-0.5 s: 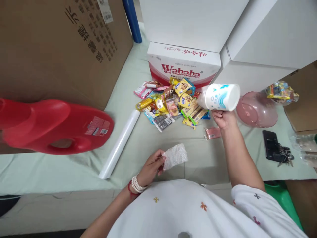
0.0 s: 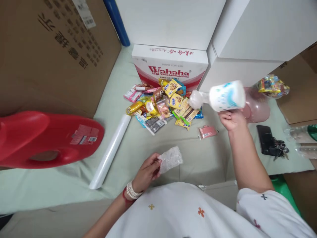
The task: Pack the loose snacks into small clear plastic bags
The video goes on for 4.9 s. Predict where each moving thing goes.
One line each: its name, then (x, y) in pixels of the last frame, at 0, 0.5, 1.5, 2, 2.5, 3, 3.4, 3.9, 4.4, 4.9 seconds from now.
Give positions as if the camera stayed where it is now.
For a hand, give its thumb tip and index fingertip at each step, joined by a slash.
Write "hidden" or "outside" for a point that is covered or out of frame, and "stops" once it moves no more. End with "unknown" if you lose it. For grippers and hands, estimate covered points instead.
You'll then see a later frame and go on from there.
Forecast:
white paper cup with blue print: (227, 97) (281, 121) hidden hidden hidden hidden hidden hidden hidden hidden
clear plastic bag: (170, 159) (171, 152) (172, 143) (172, 146) (166, 154) (163, 152) (168, 150) (160, 145) (161, 139) (162, 143)
bunch of folded plastic bags: (205, 98) (215, 108) stops
left hand: (163, 157)/(160, 162) (165, 154)/(162, 157) (165, 144)/(165, 152) (155, 151)/(157, 156) (163, 151)/(163, 156) (157, 146)/(159, 152) (160, 149)/(158, 152) (150, 139)/(147, 143) (150, 141)/(147, 144) (151, 141)/(150, 146)
right hand: (224, 105)/(231, 106) (244, 112)/(239, 114) (242, 116)/(236, 114) (173, 146)/(175, 147) (169, 146)/(175, 152) (165, 151)/(169, 152) (173, 144)/(176, 144) (182, 138)/(185, 138) (168, 141)/(171, 143) (164, 155)/(166, 149)

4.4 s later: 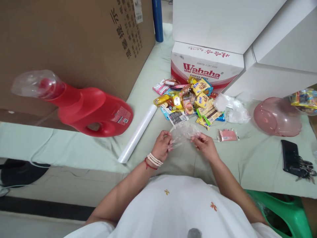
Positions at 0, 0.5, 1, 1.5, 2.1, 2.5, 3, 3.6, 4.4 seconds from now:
clear plastic bag: (184, 133) (184, 137) (188, 137) (192, 132) (181, 133) (181, 134) (181, 131) (189, 131) (189, 139)
left hand: (175, 133)/(169, 136) (174, 134)/(171, 138) (184, 145)/(183, 149) (173, 132)/(174, 137) (176, 143)/(179, 147) (158, 127)/(159, 133) (162, 123)/(165, 126) (179, 128)/(183, 137) (181, 132)/(178, 135)
right hand: (191, 137)/(192, 139) (187, 148)/(187, 144) (189, 145)/(189, 146) (216, 134)/(210, 133) (191, 142)/(189, 142) (203, 137)/(204, 137) (203, 134)/(206, 134) (215, 129)/(209, 133) (201, 140)/(203, 143)

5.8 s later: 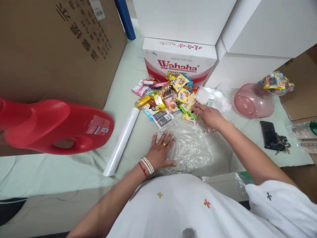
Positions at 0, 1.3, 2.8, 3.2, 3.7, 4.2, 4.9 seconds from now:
clear plastic bag: (189, 145) (182, 150) (172, 137) (175, 136) (175, 141) (176, 144) (178, 144)
green and beige snack packet: (190, 109) (175, 145) (177, 141) (180, 140) (175, 141) (174, 144) (176, 144)
left hand: (175, 165)/(175, 139) (165, 159)/(166, 136) (136, 136)/(134, 131) (172, 147)/(179, 138) (172, 149)/(178, 142) (158, 143)/(162, 138) (166, 150)/(163, 154)
right hand: (203, 115)/(193, 111) (179, 151)/(174, 138) (192, 132)/(192, 133) (183, 125)/(180, 119) (178, 142)/(175, 142) (179, 148)/(173, 149) (179, 150)/(172, 152)

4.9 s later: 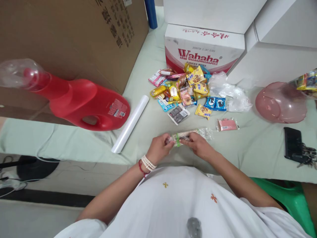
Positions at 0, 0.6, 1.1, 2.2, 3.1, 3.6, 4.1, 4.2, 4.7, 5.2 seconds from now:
clear plastic bag: (187, 137) (193, 137) (190, 132) (236, 121) (270, 104) stops
clear plastic bag: (217, 83) (217, 83) (217, 83) (217, 83) (218, 83) (206, 128) (194, 125) (195, 122) (194, 124) (193, 127)
green and beige snack packet: (185, 138) (192, 137) (190, 132) (235, 121) (270, 104) stops
left hand: (175, 141)/(172, 144) (184, 134)/(181, 128) (180, 138)/(181, 138) (201, 138)/(202, 133) (176, 148)/(175, 146) (202, 134)/(199, 131) (197, 131)/(197, 127) (189, 125)/(190, 125) (194, 127)/(193, 131) (195, 130)/(192, 135)
right hand: (187, 144)/(180, 144) (205, 136)/(209, 135) (182, 143)/(178, 136) (237, 127)/(237, 119) (227, 91)/(226, 92) (205, 129)/(205, 133) (192, 130)/(194, 134) (195, 126)/(198, 130) (195, 130)/(196, 131) (193, 134)/(194, 135)

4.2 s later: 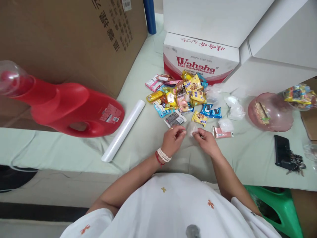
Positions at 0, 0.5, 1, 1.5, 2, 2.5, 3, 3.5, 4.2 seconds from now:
clear plastic bag: (193, 130) (191, 133) (191, 136) (186, 148) (182, 141) (179, 133) (188, 149) (183, 145) (184, 146)
left hand: (186, 132)/(187, 131) (191, 135)/(189, 138) (192, 138)/(189, 142) (177, 140)/(173, 143) (175, 144)/(170, 147) (168, 134)/(165, 143) (184, 143)/(182, 146) (171, 142)/(168, 144) (179, 160)/(180, 154)
right hand: (192, 133)/(194, 137) (192, 138)/(193, 138) (190, 142)/(190, 142) (203, 138)/(203, 141) (192, 133)/(193, 135) (196, 147)/(191, 145) (202, 151)/(200, 150) (197, 138)/(197, 141) (196, 139)/(197, 142)

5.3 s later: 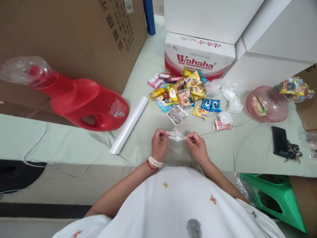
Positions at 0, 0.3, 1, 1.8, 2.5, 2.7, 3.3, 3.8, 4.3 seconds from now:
clear plastic bag: (176, 136) (180, 139) (179, 134) (184, 138) (179, 139) (185, 138) (184, 137) (192, 146) (191, 147)
dark grey snack packet: (177, 114) (177, 114) (177, 114) (177, 114) (177, 114) (177, 114) (177, 114) (174, 116) (188, 122)
left hand: (168, 133)/(166, 136) (177, 138)/(175, 135) (165, 130)/(164, 134) (172, 126)/(168, 134) (159, 132)/(155, 124) (178, 130)/(174, 129) (158, 117)/(161, 122) (181, 146)/(184, 136) (176, 148)/(179, 136)
right hand: (184, 137)/(186, 141) (186, 143)/(188, 146) (196, 130)/(197, 132) (215, 141)/(212, 139) (198, 124)/(198, 128) (198, 125)/(197, 129) (209, 130)/(208, 134) (183, 119)/(173, 116) (185, 126)/(186, 119)

